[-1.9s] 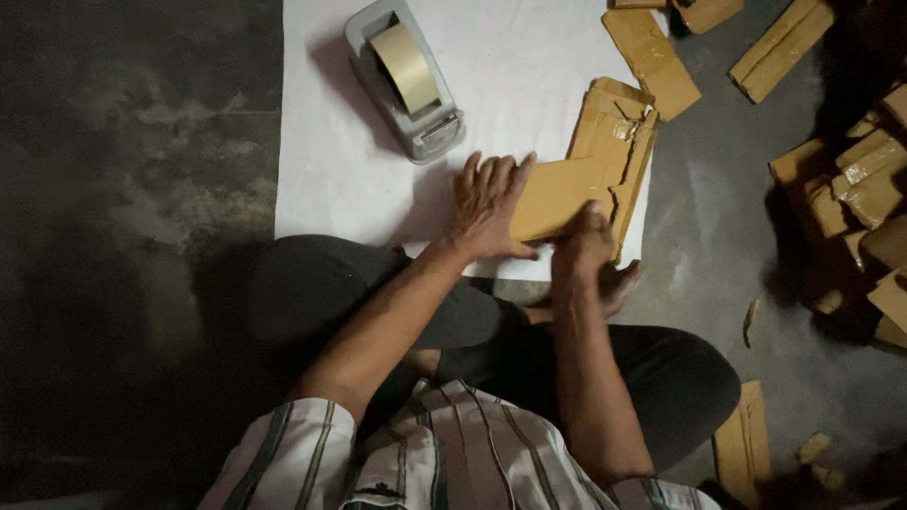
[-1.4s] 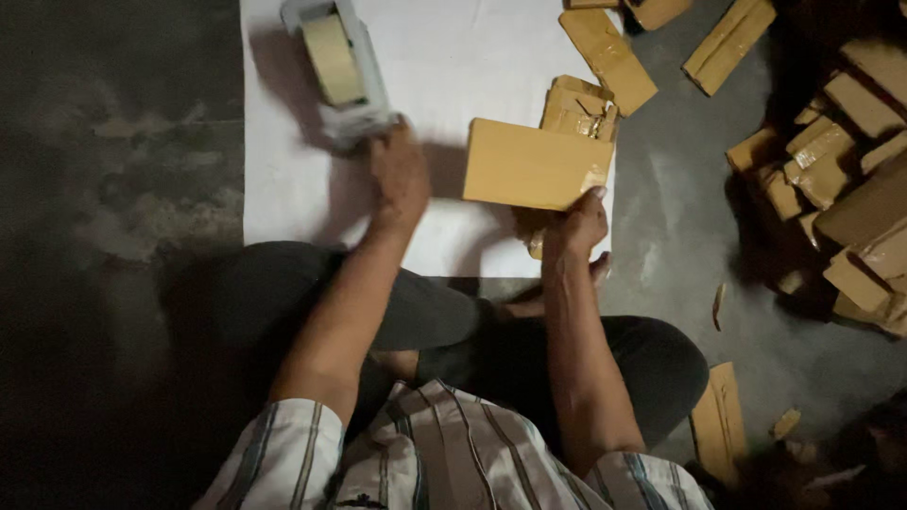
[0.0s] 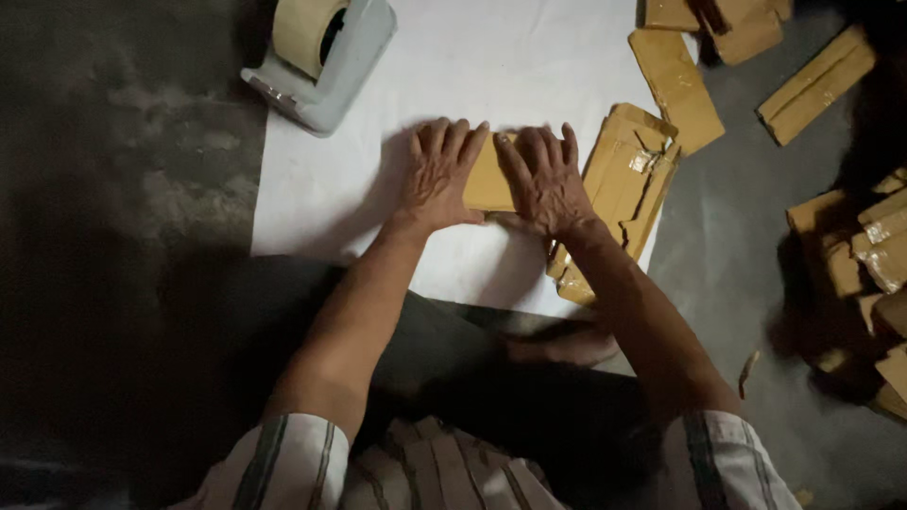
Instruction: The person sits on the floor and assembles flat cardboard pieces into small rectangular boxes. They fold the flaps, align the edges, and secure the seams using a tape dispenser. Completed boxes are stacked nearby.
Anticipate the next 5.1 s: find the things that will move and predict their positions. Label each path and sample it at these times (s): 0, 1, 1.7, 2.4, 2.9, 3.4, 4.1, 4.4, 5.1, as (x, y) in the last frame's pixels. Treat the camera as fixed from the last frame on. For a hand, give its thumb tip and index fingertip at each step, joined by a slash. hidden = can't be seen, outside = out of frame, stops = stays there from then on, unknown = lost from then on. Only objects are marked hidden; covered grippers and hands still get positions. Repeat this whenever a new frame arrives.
closed rectangular cardboard box: (490, 173) (482, 172) (504, 187) (503, 189) (504, 186) (540, 66) outside outside outside
left hand: (481, 224)/(480, 125) (490, 158)/(464, 149) (503, 233)/(492, 131) (497, 234)/(502, 145) (489, 236)/(512, 140) (494, 221)/(486, 183) (542, 259)/(552, 227) (528, 262)/(529, 222) (442, 2)/outside
right hand: (489, 216)/(504, 133) (503, 143)/(528, 154) (535, 163)/(541, 158) (500, 210)/(529, 157) (524, 195)/(560, 143) (579, 128)/(571, 126) outside (476, 87)/(476, 72) (552, 198)/(563, 184)

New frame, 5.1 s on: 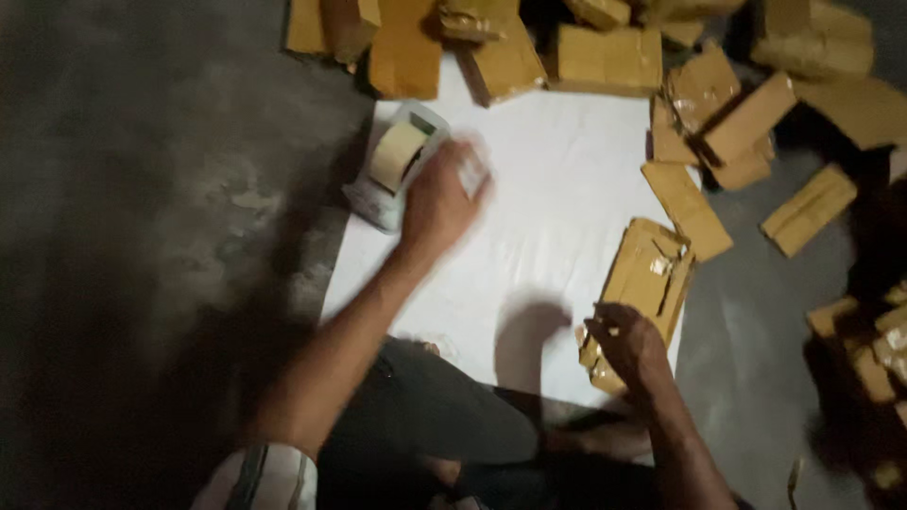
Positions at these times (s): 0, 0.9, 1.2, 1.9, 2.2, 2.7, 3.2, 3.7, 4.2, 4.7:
large torn flattened carton: (642, 290) (630, 307) (584, 299) (590, 273) (581, 276) (613, 303) (621, 295) (629, 294) (593, 294) (597, 315)
left hand: (490, 174)/(471, 143) (548, 342)/(535, 305) (544, 298)/(532, 294) (581, 324)/(562, 247) (523, 281)/(549, 271) (517, 300)/(546, 305) (552, 295)/(557, 290) (549, 269)/(540, 249) (554, 298)/(552, 281) (572, 331)/(575, 316)
right hand: (588, 323)/(598, 309) (619, 321)/(678, 313) (602, 306)/(594, 293) (531, 362)/(552, 298) (529, 338)/(534, 293) (529, 336)/(575, 293) (635, 291)/(645, 275) (673, 286)/(661, 287) (611, 286)/(607, 266) (644, 308)/(580, 281)

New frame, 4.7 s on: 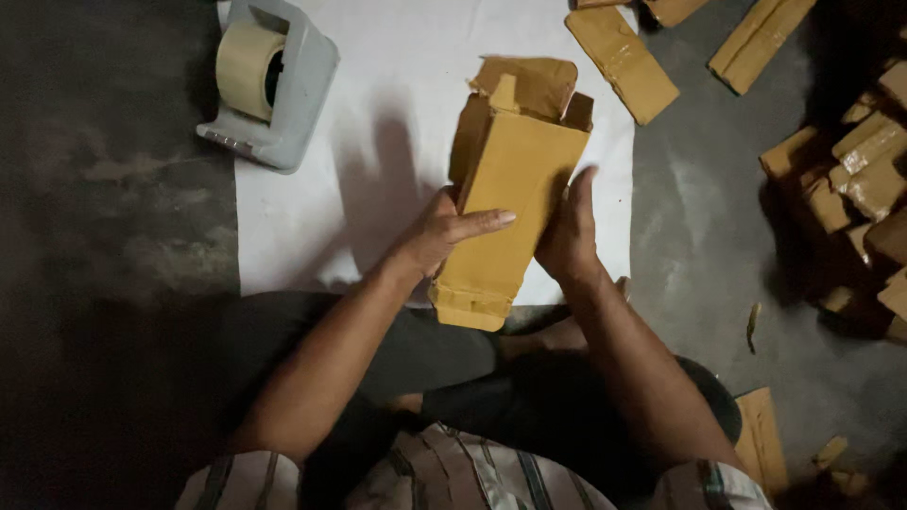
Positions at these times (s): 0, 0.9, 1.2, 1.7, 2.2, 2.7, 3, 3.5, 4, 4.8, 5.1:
large torn flattened carton: (510, 191) (481, 172) (475, 182) (484, 196) (483, 188) (539, 152) (732, 153) (837, 390) stops
flat yellow-brown cardboard strip: (622, 62) (622, 62) (622, 62) (622, 62) (622, 62) (622, 62) (622, 62) (622, 62) (625, 48) (495, 196) (468, 169)
left hand: (509, 218)/(516, 202) (522, 213)/(491, 172) (530, 219)/(487, 145) (518, 221)/(491, 167) (472, 180)/(464, 157) (469, 156)/(462, 139) (479, 183)/(474, 174) (508, 214)/(501, 195) (493, 239)/(485, 219) (492, 213)/(486, 203) (468, 188)/(455, 183)
right hand: (588, 177)/(520, 163) (555, 170)/(540, 147) (539, 178)/(546, 144) (521, 180)/(555, 141) (517, 188)/(513, 179) (513, 187)/(527, 156) (724, 208)/(737, 196) (815, 401)/(833, 411) (623, 82)/(678, 37) outside (650, 17)/(645, 12)

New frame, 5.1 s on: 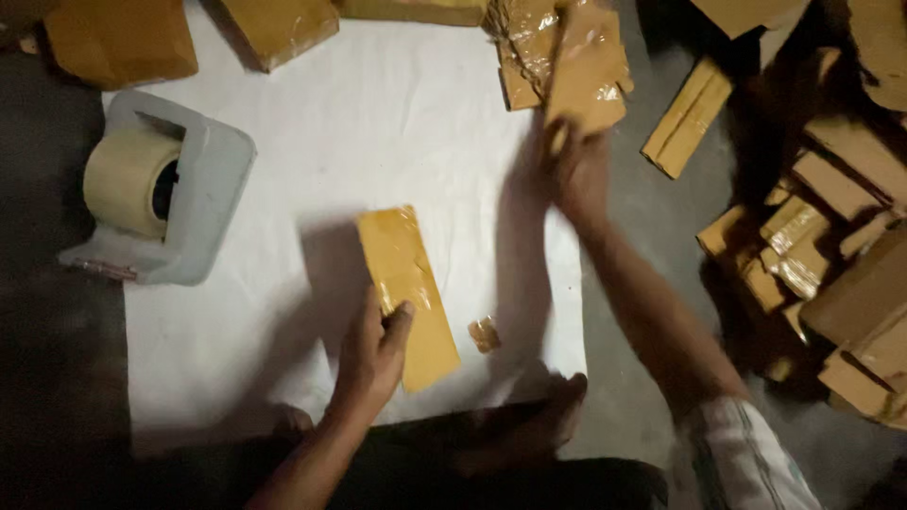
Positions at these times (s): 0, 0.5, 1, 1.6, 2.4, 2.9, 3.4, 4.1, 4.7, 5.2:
flat yellow-brown cardboard strip: (407, 297) (403, 306) (394, 304) (388, 292) (380, 276) (349, 245) hidden hidden hidden hidden
narrow brown cardboard carton: (575, 74) (468, 271) (468, 271) (468, 271) (468, 271) (468, 271) (468, 271) (468, 271) (474, 285) (425, 360)
wide tape-covered cardboard piece: (546, 50) (564, 44) (590, 136) (349, 314) (457, 356) (414, 318) (492, 350) hidden hidden hidden
long creased cardboard strip: (687, 116) (687, 116) (687, 116) (687, 116) (727, 120) (675, 215) (443, 355) hidden hidden hidden
left hand: (408, 307)/(395, 295) (397, 305)/(377, 263) (403, 306)/(411, 280) (386, 292)/(409, 298) (417, 342)/(394, 309) (392, 300)/(375, 284) (377, 313)/(445, 315) (479, 352)/(473, 336) (446, 330)/(416, 296) (412, 332)/(436, 299)
right hand: (575, 129)/(570, 120) (558, 108)/(577, 60) (636, 194)/(617, 192) (432, 412)/(424, 375) (708, 148)/(722, 150) (648, 220)/(662, 224) (472, 371)/(492, 322) (723, 426)/(743, 421) (467, 315)/(503, 296) (400, 441)/(445, 367)

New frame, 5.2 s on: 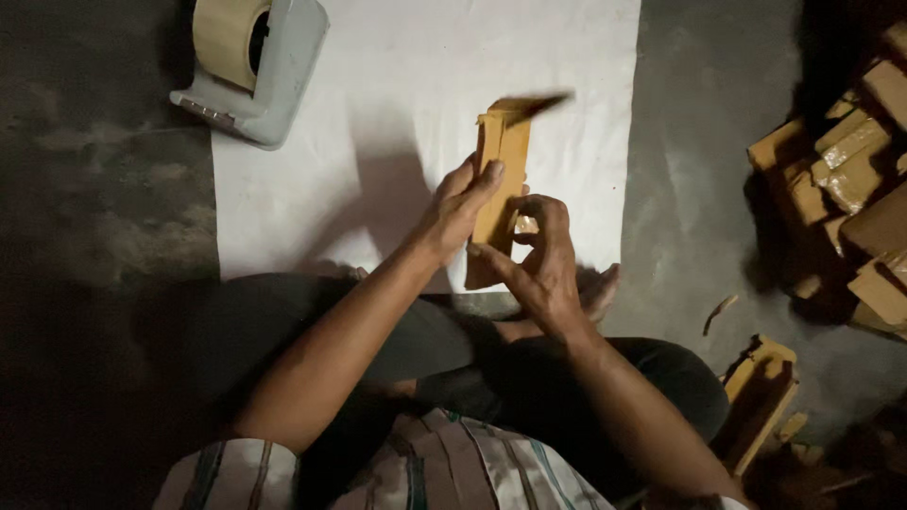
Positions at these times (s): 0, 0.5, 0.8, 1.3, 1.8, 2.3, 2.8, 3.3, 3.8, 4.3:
narrow brown cardboard carton: (500, 187) (506, 182) (499, 177) (502, 172) (486, 204) (471, 218) (432, 170) (438, 162) (452, 154) (445, 146)
left hand: (492, 160)/(508, 153) (442, 129)/(475, 148) (444, 124)/(472, 149) (475, 146)/(482, 93) (509, 165)/(453, 124) (504, 170)/(447, 145) (366, 105)/(374, 95) (366, 103)/(377, 98) (369, 98)/(376, 87) (369, 93)/(375, 81)
right hand: (474, 247)/(516, 198) (535, 213)/(524, 186) (536, 204)/(529, 190) (511, 210)/(497, 188) (519, 190)/(495, 190) (509, 187)/(492, 207) (603, 190)/(584, 186) (520, 227)/(577, 180) (631, 189)/(608, 165) (587, 201)/(597, 190)

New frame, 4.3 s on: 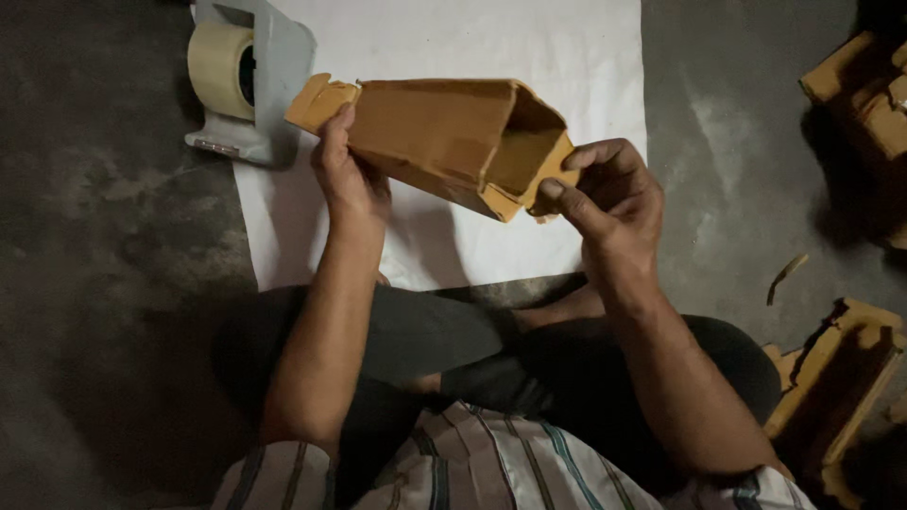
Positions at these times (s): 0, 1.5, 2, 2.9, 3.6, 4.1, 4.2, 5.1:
narrow brown cardboard carton: (437, 142) (449, 149) (461, 141) (468, 148) (490, 156) (492, 169) (491, 164) (491, 184)
left hand: (339, 108)/(346, 95) (410, 118)/(362, 101) (423, 106)/(362, 74) (441, 137)/(404, 109) (497, 196)/(464, 167) (501, 192)/(500, 142) (502, 194)/(490, 146) (492, 179)/(452, 130)
right hand: (556, 183)/(570, 167) (522, 209)/(534, 155) (541, 184)/(538, 161) (539, 189)/(527, 176) (501, 190)/(502, 158) (504, 190)/(499, 184) (502, 191)/(495, 182) (512, 177)/(508, 161)

